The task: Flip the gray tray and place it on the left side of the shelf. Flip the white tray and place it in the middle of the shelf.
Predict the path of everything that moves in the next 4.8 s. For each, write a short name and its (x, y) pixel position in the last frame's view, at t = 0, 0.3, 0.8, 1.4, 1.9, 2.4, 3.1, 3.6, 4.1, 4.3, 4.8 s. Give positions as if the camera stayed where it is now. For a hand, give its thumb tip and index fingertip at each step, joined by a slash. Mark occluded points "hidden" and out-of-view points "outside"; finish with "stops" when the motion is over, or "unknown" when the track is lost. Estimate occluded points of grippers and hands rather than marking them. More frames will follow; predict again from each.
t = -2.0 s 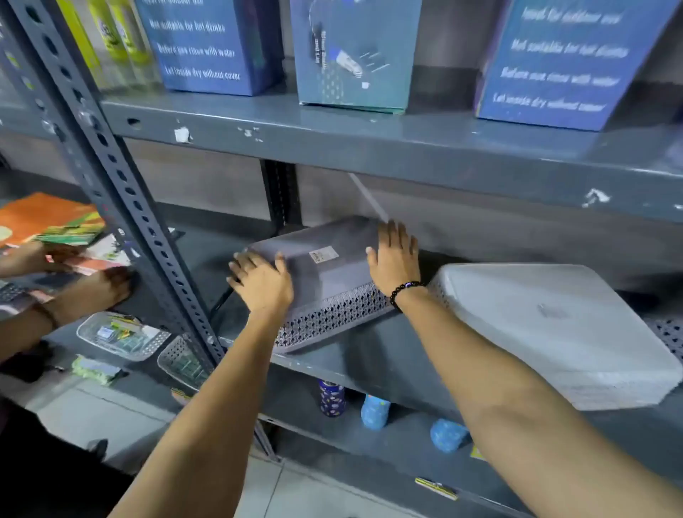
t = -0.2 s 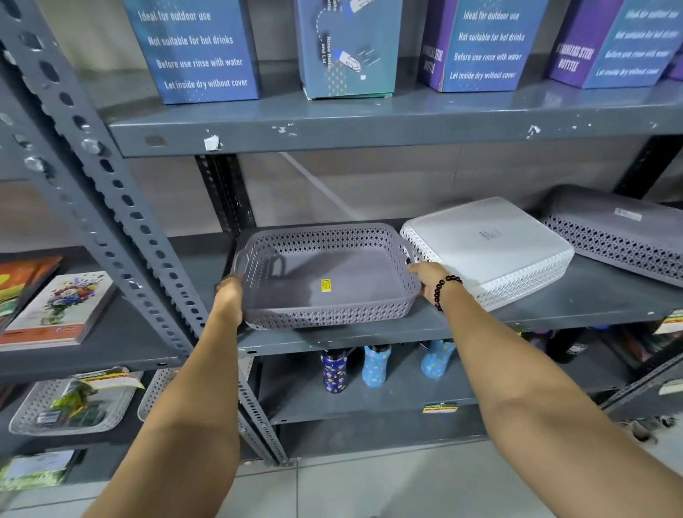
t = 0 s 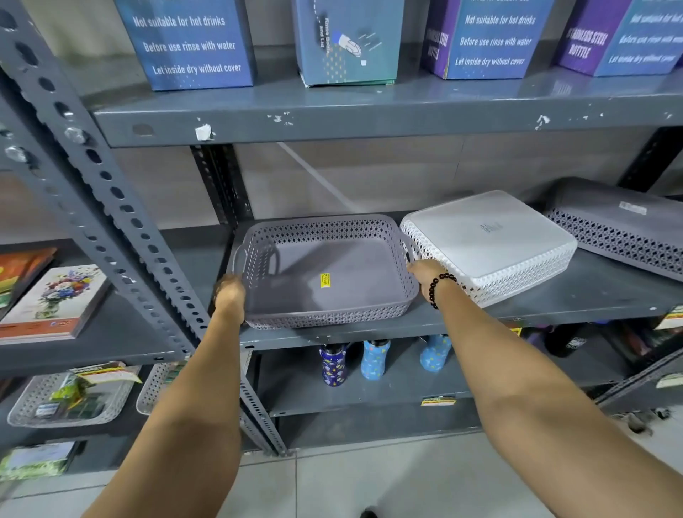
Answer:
white perforated plastic tray: (489, 245) (489, 245) (489, 245) (472, 252) (472, 251) (499, 199) (486, 260) (482, 258) (491, 254) (484, 253) (484, 253)
gray perforated plastic tray: (623, 225) (623, 225) (623, 225) (623, 225) (623, 225) (623, 225) (623, 225) (623, 225) (623, 225) (625, 228) (603, 230)
left hand: (240, 276)/(240, 276) (235, 282)/(233, 281) (333, 242)/(319, 234) (447, 225)/(421, 226) (440, 231)/(414, 249) (433, 189)/(438, 194) (430, 259)/(420, 256) (417, 259)/(413, 254) (449, 235)/(434, 224) (506, 219)/(489, 208) (601, 184)/(569, 178)
right hand: (409, 267)/(413, 269) (410, 267)/(413, 274) (436, 243)/(435, 255) (552, 218)/(551, 219) (544, 223)/(548, 226) (630, 185)/(585, 196) (568, 242)/(555, 239) (559, 238)/(548, 232) (573, 227)/(565, 226) (611, 222)/(604, 219) outside

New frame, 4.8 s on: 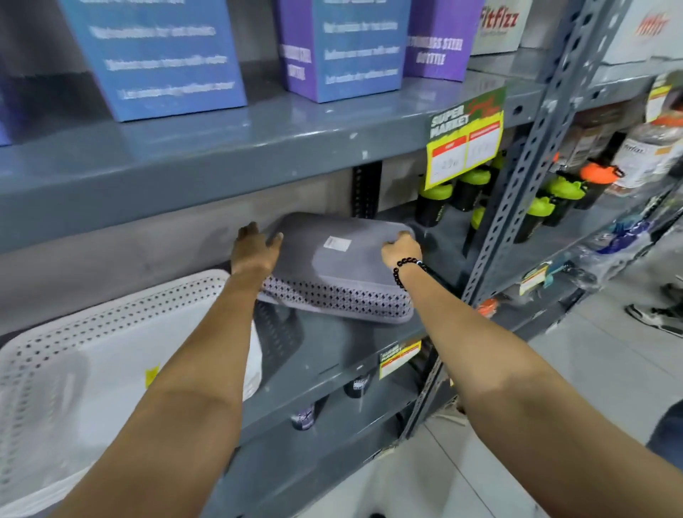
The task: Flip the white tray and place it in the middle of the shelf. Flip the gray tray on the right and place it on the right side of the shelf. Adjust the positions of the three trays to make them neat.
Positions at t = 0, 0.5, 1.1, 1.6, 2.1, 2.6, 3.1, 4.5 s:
white perforated plastic tray: (112, 379) (112, 379) (112, 379) (112, 379) (112, 379) (112, 379) (137, 373) (149, 369)
gray perforated plastic tray: (335, 264) (337, 271) (330, 244) (343, 275) (338, 284) (334, 287) (349, 282) (349, 282)
left hand: (277, 233)/(252, 228) (283, 226)/(266, 242) (203, 252)/(247, 273) (244, 288)/(253, 289) (259, 301)/(250, 301) (251, 303)/(227, 293) (12, 378)/outside outside
right hand: (390, 243)/(401, 237) (389, 232)/(407, 234) (453, 186)/(425, 208) (442, 205)/(443, 228) (433, 257)/(433, 263) (414, 249)/(417, 240) (257, 289)/(265, 272) (248, 313)/(245, 280)

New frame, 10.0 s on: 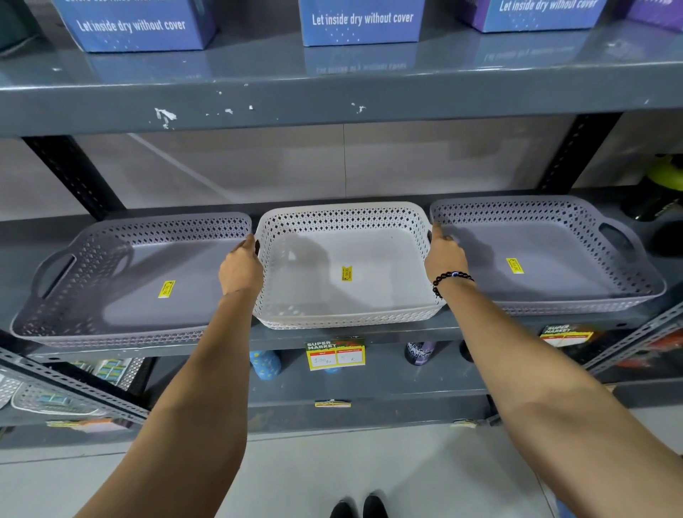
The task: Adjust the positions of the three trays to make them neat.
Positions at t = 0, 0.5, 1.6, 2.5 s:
left hand: (243, 253)/(250, 234) (245, 253)/(251, 235) (246, 252)/(249, 230) (256, 245)/(247, 225)
right hand: (442, 250)/(440, 221) (442, 250)/(439, 221) (444, 250)/(442, 221) (430, 242)/(448, 216)

